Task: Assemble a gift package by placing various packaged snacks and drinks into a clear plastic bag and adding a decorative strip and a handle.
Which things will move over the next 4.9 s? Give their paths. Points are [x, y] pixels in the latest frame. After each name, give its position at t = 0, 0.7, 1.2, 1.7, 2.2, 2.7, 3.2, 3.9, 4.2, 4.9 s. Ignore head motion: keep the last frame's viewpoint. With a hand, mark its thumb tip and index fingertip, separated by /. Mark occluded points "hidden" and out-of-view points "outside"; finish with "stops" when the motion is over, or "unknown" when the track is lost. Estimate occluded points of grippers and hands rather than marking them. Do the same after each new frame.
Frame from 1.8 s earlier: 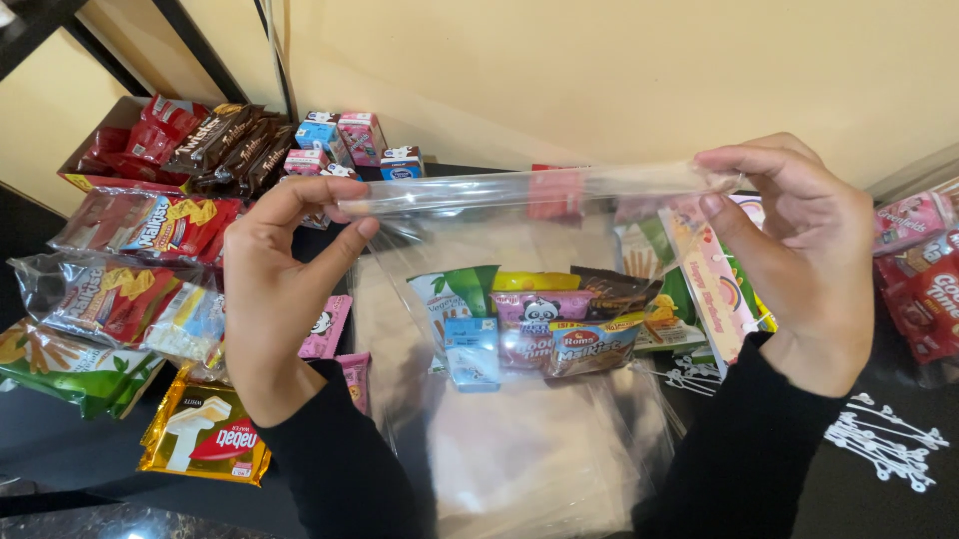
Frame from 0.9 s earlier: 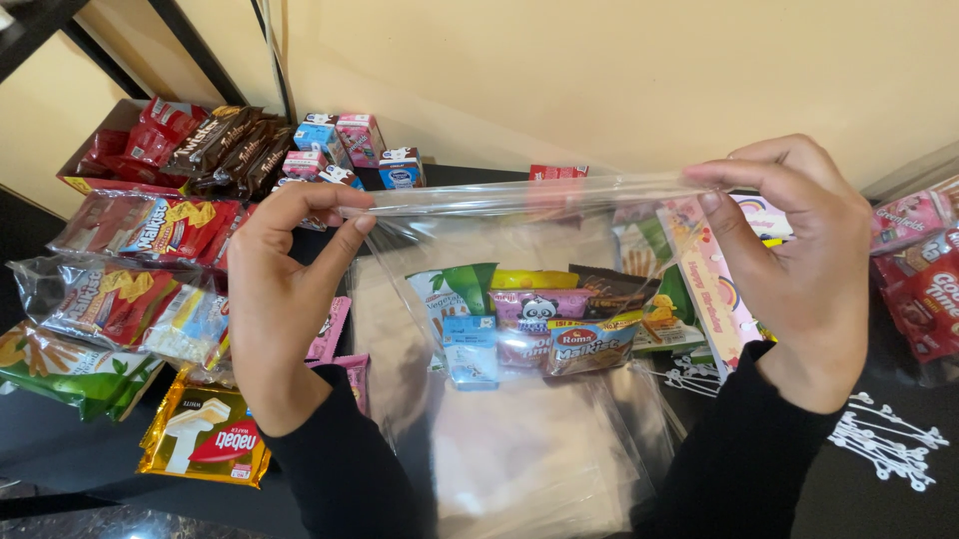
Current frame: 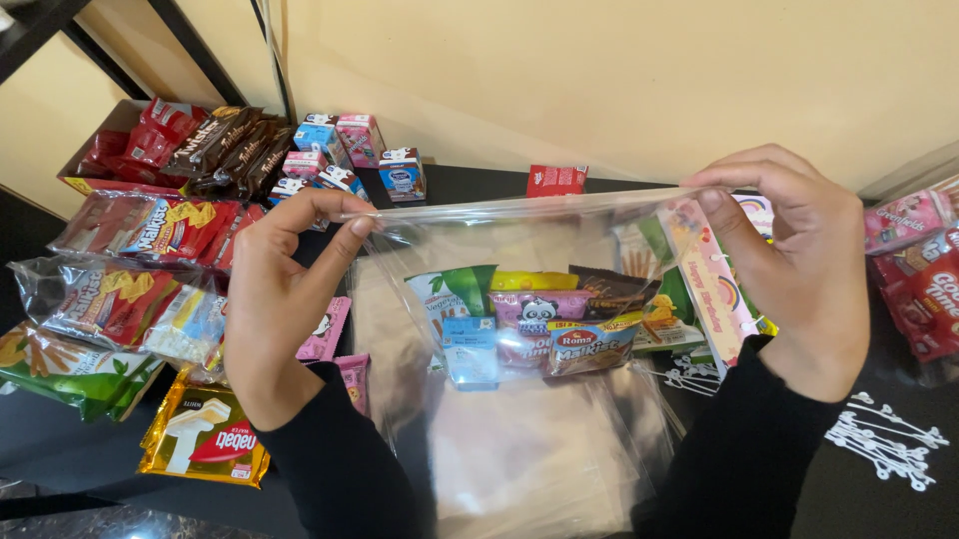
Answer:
left hand: [365, 218]/[370, 219] [363, 216]/[371, 220] [363, 213]/[369, 215] [359, 215]/[369, 214] [362, 220]/[397, 216] [356, 219]/[397, 219] [362, 218]/[403, 212] [523, 228]/[509, 222] [530, 236]/[509, 240] [530, 241]/[515, 248]
right hand: [699, 186]/[687, 186] [695, 192]/[701, 178] [693, 178]/[709, 167] [698, 182]/[688, 189] [704, 184]/[681, 191] [702, 188]/[685, 192] [701, 191]/[688, 191] [697, 196]/[686, 194] [717, 212]/[698, 182] [596, 225]/[595, 224]

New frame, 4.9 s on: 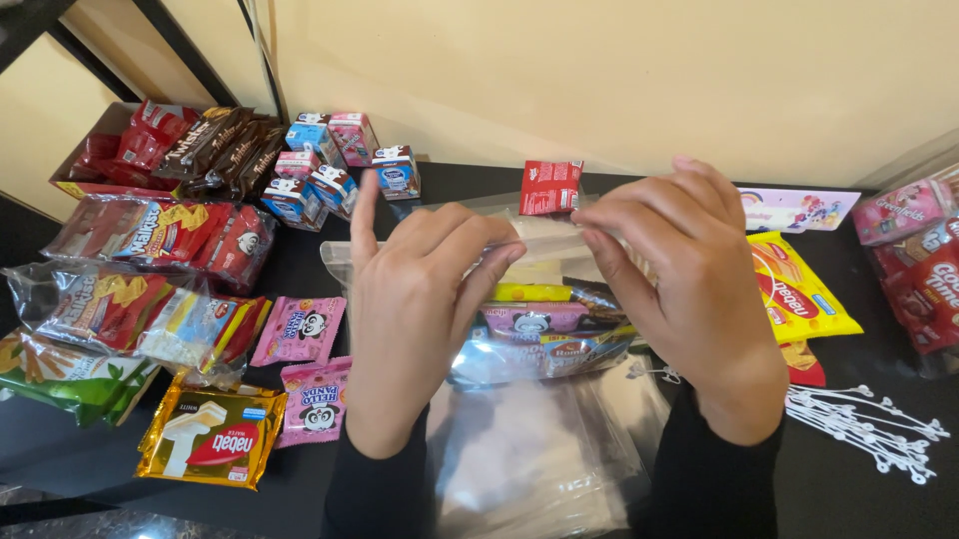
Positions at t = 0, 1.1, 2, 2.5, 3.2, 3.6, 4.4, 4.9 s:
left hand: [519, 243]/[504, 249] [466, 218]/[476, 234] [344, 230]/[348, 198] [346, 223]/[375, 222] [472, 245]/[473, 260] [521, 265]/[509, 244] [510, 243]/[500, 268] [504, 236]/[494, 261]
right hand: [587, 224]/[586, 224] [583, 218]/[574, 216] [591, 219]/[581, 230] [589, 218]/[579, 232] [588, 229]/[575, 243] [590, 233]/[575, 243] [618, 226]/[597, 228] [717, 240]/[707, 207]

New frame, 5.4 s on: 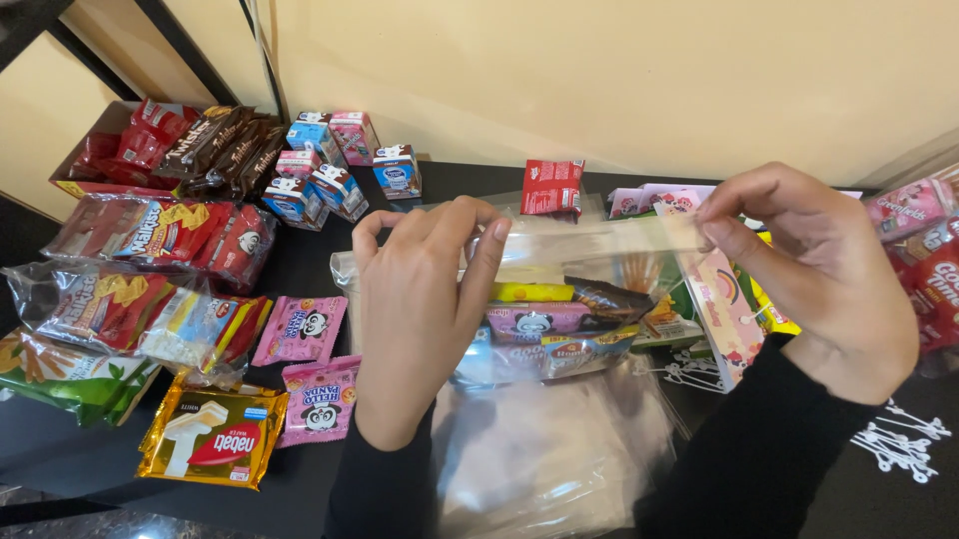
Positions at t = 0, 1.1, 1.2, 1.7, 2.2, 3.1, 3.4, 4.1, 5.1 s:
left hand: [497, 222]/[494, 241] [492, 222]/[485, 246] [491, 222]/[483, 247] [493, 223]/[486, 248] [491, 230]/[480, 247] [351, 246]/[345, 218] [353, 229]/[340, 221] [350, 246]/[331, 205] [347, 234]/[343, 217]
right hand: [716, 224]/[707, 218] [695, 256]/[685, 238] [696, 257]/[684, 232] [698, 254]/[682, 235] [696, 253]/[680, 239] [693, 235]/[680, 227] [693, 229]/[682, 224] stops

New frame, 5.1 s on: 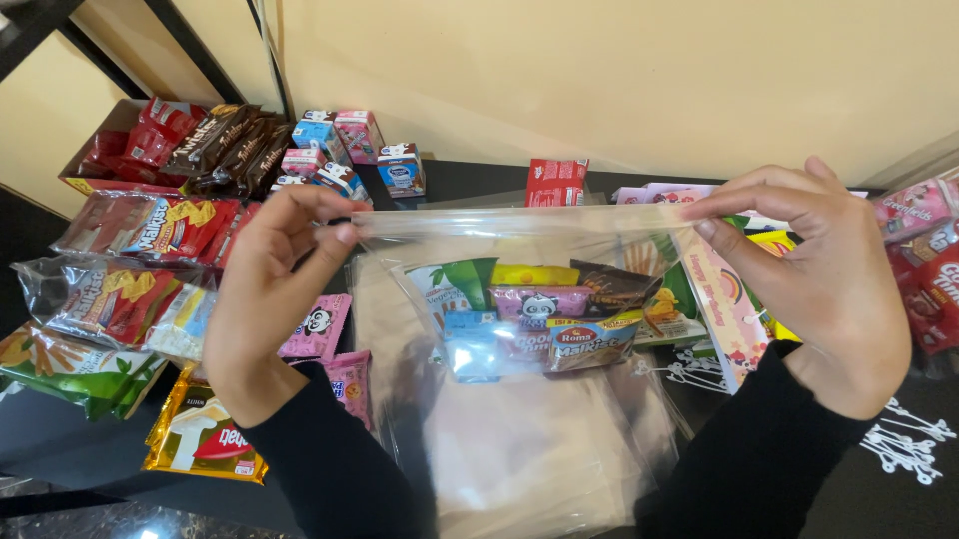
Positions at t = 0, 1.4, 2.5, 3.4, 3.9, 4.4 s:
left hand: [350, 231]/[347, 214] [380, 245]/[379, 221] [378, 238]/[380, 244] [498, 239]/[495, 235] [494, 242]/[490, 251] [492, 237]/[486, 252]
right hand: [699, 223]/[690, 221] [698, 225]/[688, 219] [694, 213]/[681, 211] [696, 215]/[685, 216] [681, 232]/[674, 230] [676, 226]/[651, 220]

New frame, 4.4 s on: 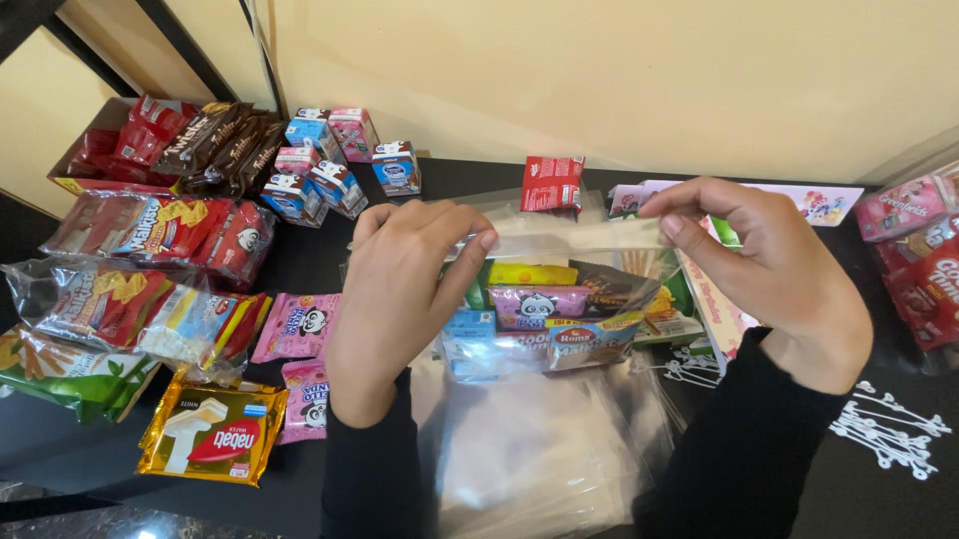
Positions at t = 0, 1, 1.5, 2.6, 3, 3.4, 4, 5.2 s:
left hand: [487, 234]/[481, 249] [497, 228]/[492, 240] [490, 234]/[490, 243] [492, 221]/[483, 226] [472, 214]/[475, 227] [365, 227]/[365, 211] [378, 245]/[350, 211] [496, 283]/[497, 237]
right hand: [672, 222]/[647, 216] [665, 223]/[646, 239] [651, 247]/[649, 252] [607, 283]/[601, 274] [614, 276]/[611, 280] [612, 268]/[613, 273] [618, 263]/[615, 263] [624, 266]/[619, 265]

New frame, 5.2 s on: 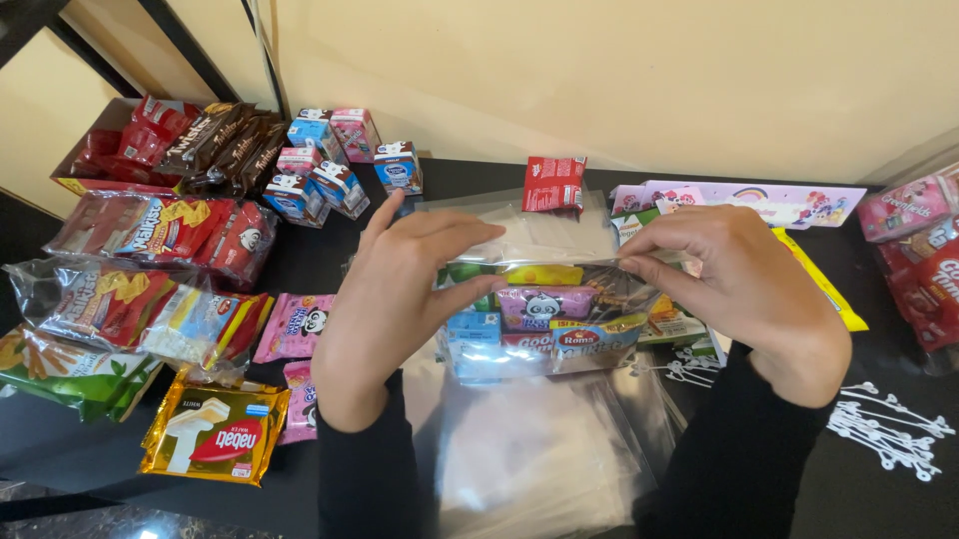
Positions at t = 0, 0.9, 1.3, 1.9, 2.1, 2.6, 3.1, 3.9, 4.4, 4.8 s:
left hand: [499, 281]/[499, 235] [498, 274]/[490, 263] [497, 273]/[487, 270] [492, 274]/[488, 270] [495, 275]/[490, 263] [491, 251]/[481, 262] [494, 244]/[476, 259] [493, 240]/[479, 254] [490, 236]/[481, 250] [489, 235]/[490, 241]
right hand: [626, 264]/[621, 263] [626, 263]/[619, 265] [626, 276]/[618, 261] [619, 240]/[605, 236] [623, 234]/[610, 234] [631, 232]/[614, 234] [629, 231]/[615, 231] [642, 243]/[627, 222] [625, 229]/[627, 234] [627, 226]/[630, 233]

